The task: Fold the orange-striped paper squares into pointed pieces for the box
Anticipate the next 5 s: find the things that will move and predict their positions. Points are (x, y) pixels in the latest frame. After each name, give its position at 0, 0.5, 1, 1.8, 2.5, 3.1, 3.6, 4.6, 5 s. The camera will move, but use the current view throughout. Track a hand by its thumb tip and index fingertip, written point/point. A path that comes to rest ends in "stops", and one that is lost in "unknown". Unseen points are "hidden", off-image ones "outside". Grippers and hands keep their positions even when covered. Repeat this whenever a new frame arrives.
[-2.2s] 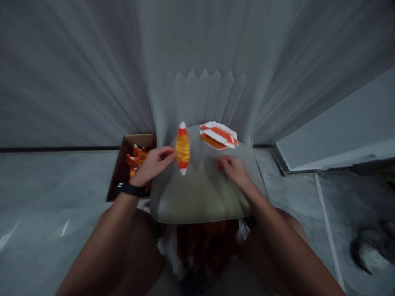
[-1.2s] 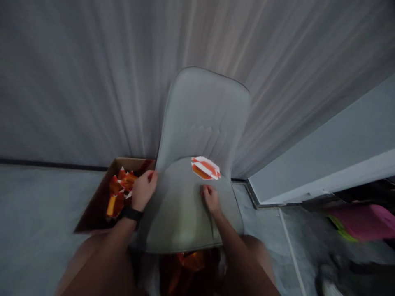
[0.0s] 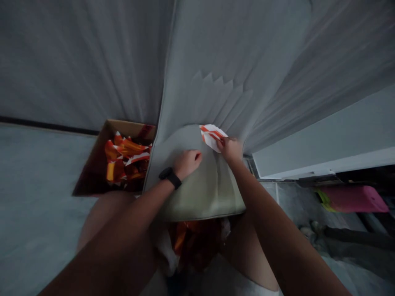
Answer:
orange and gold folded paper: hidden hidden (208, 156) (213, 158) (199, 162) (204, 153) (204, 155) (204, 156) (207, 159)
left hand: (202, 155)/(201, 161) (201, 151)/(200, 157) (203, 147)/(203, 145) (212, 155)/(211, 155) (199, 146)/(196, 139) (207, 150)/(204, 153) (207, 150)/(203, 155) (207, 150)/(204, 155) (207, 156)/(204, 161)
right hand: (218, 140)/(221, 141) (208, 147)/(212, 144) (214, 158)/(210, 152) (210, 167)/(213, 152) (205, 160)/(200, 162) (208, 158)/(204, 151) (205, 159)/(202, 151) (206, 159)/(206, 148) (210, 157)/(203, 156)

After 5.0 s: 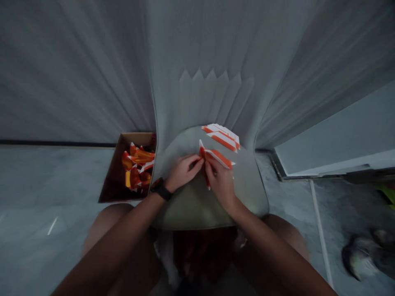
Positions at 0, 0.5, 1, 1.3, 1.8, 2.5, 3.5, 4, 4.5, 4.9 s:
orange and gold folded paper: (205, 164) (204, 163) (205, 157) (205, 156) (208, 155) (210, 158) (206, 168) (201, 160) (207, 154) (201, 149)
left hand: (204, 161)/(203, 167) (201, 157)/(199, 165) (202, 158)/(199, 164) (203, 162)/(199, 168) (204, 160)/(201, 165) (205, 167)/(204, 171) (201, 151)/(197, 160) (195, 145)/(193, 156) (205, 163)/(203, 171) (199, 158)/(197, 165)
right hand: (207, 163)/(201, 161) (211, 158)/(207, 161) (210, 160)/(206, 164) (210, 159)/(208, 162) (210, 164)/(208, 166) (212, 161)/(208, 161) (211, 155)/(210, 170) (208, 162)/(206, 167) (212, 156)/(209, 162) (214, 153)/(209, 158)

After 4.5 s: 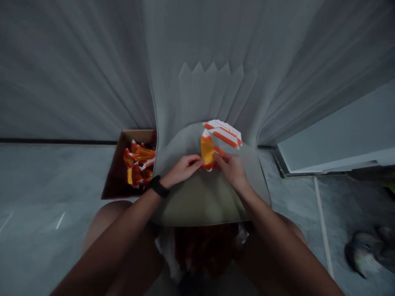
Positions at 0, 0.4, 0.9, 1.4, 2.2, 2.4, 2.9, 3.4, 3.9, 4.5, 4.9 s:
orange and gold folded paper: (207, 150) (202, 145) (123, 154) hidden hidden hidden hidden hidden hidden hidden hidden
orange and gold folded paper: (220, 152) (220, 152) (220, 152) (220, 152) (220, 152) (220, 152) (213, 154) (197, 184) (196, 212) (196, 231) (178, 234)
left hand: (206, 160)/(204, 168) (200, 155)/(198, 162) (124, 163)/(127, 170) (109, 154)/(121, 164) (125, 273)/(118, 242) (142, 258)/(130, 233) (143, 246)/(136, 223) (205, 200)/(193, 181) (191, 246)/(193, 217) outside/(193, 263) outside/(179, 261)
right hand: (213, 153)/(210, 159) (215, 149)/(210, 155) (196, 173)/(195, 174) (196, 176)/(195, 176) outside (288, 259)/(272, 243) (226, 161)/(223, 164) (214, 198)/(207, 188) (202, 236)/(202, 210) outside/(187, 249) outside/(175, 249)

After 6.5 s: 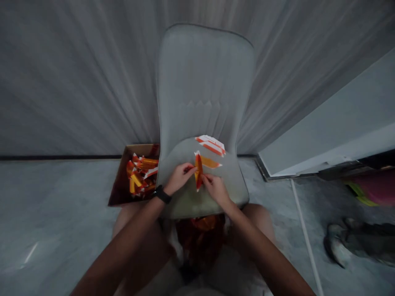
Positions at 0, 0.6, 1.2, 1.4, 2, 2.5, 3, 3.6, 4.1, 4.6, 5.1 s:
orange and gold folded paper: (198, 171) (201, 167) (202, 166) (202, 165) (203, 161) (204, 158) (201, 157) (200, 161) (202, 167) stops
left hand: (198, 168)/(195, 172) (200, 164)/(200, 168) (200, 160)/(201, 165) (200, 159)/(200, 164) (201, 162)/(201, 165) (200, 158)/(201, 162) (197, 156)/(197, 160) (198, 158)/(198, 158) (200, 163)/(200, 167) (203, 160)/(201, 165) (199, 156)/(200, 160)
right hand: (201, 175)/(200, 182) (201, 160)/(198, 160) (208, 157)/(210, 168) (207, 156)/(207, 165) (205, 160)/(204, 167) (209, 156)/(207, 162) (202, 161)/(200, 165) (202, 166)/(200, 168) (203, 160)/(200, 160) (208, 156)/(206, 164) (204, 158)/(204, 165)

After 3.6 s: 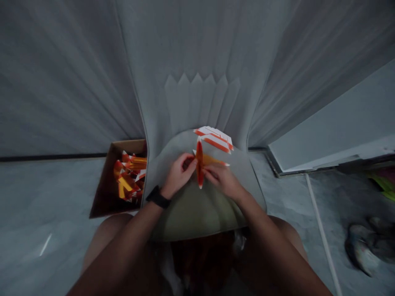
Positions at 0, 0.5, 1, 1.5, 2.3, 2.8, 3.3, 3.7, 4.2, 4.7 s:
orange and gold folded paper: (200, 164) (202, 173) (203, 174) (200, 177) (207, 173) (207, 168) (203, 164) (204, 162) (204, 158) (201, 154)
left hand: (197, 160)/(197, 160) (200, 167)/(200, 172) (203, 163)/(201, 169) (198, 157)/(199, 162) (203, 164)/(202, 168) (204, 165)/(204, 171) (201, 160)/(200, 166) (203, 162)/(200, 171) (202, 163)/(200, 172) (200, 160)/(198, 168)
right hand: (203, 172)/(200, 174) (204, 162)/(200, 162) (212, 158)/(208, 168) (206, 161)/(206, 171) (209, 158)/(207, 166) (214, 152)/(212, 162) (209, 161)/(210, 172) (209, 158)/(211, 168) (209, 160)/(209, 170) (208, 163)/(208, 171)

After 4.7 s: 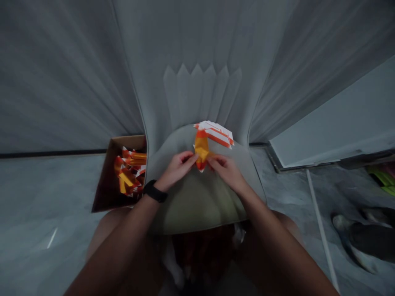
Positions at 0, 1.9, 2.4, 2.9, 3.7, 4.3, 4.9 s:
orange and gold folded paper: (201, 149) (114, 183) (114, 180) hidden hidden hidden hidden
orange and gold folded paper: (212, 155) (212, 155) (212, 155) (210, 156) (204, 158) (195, 155) (196, 156)
left hand: (200, 154)/(198, 163) (112, 183)/(106, 191) (103, 181)/(104, 189) (119, 153)/(132, 156) (199, 157)/(199, 159) (196, 152)/(195, 156) (198, 154)/(198, 159)
right hand: (208, 157)/(208, 166) (184, 183)/(187, 188) (185, 183)/(187, 188) (212, 154)/(211, 147) (211, 162)/(210, 161) (196, 165)/(195, 158) (199, 162)/(195, 154)

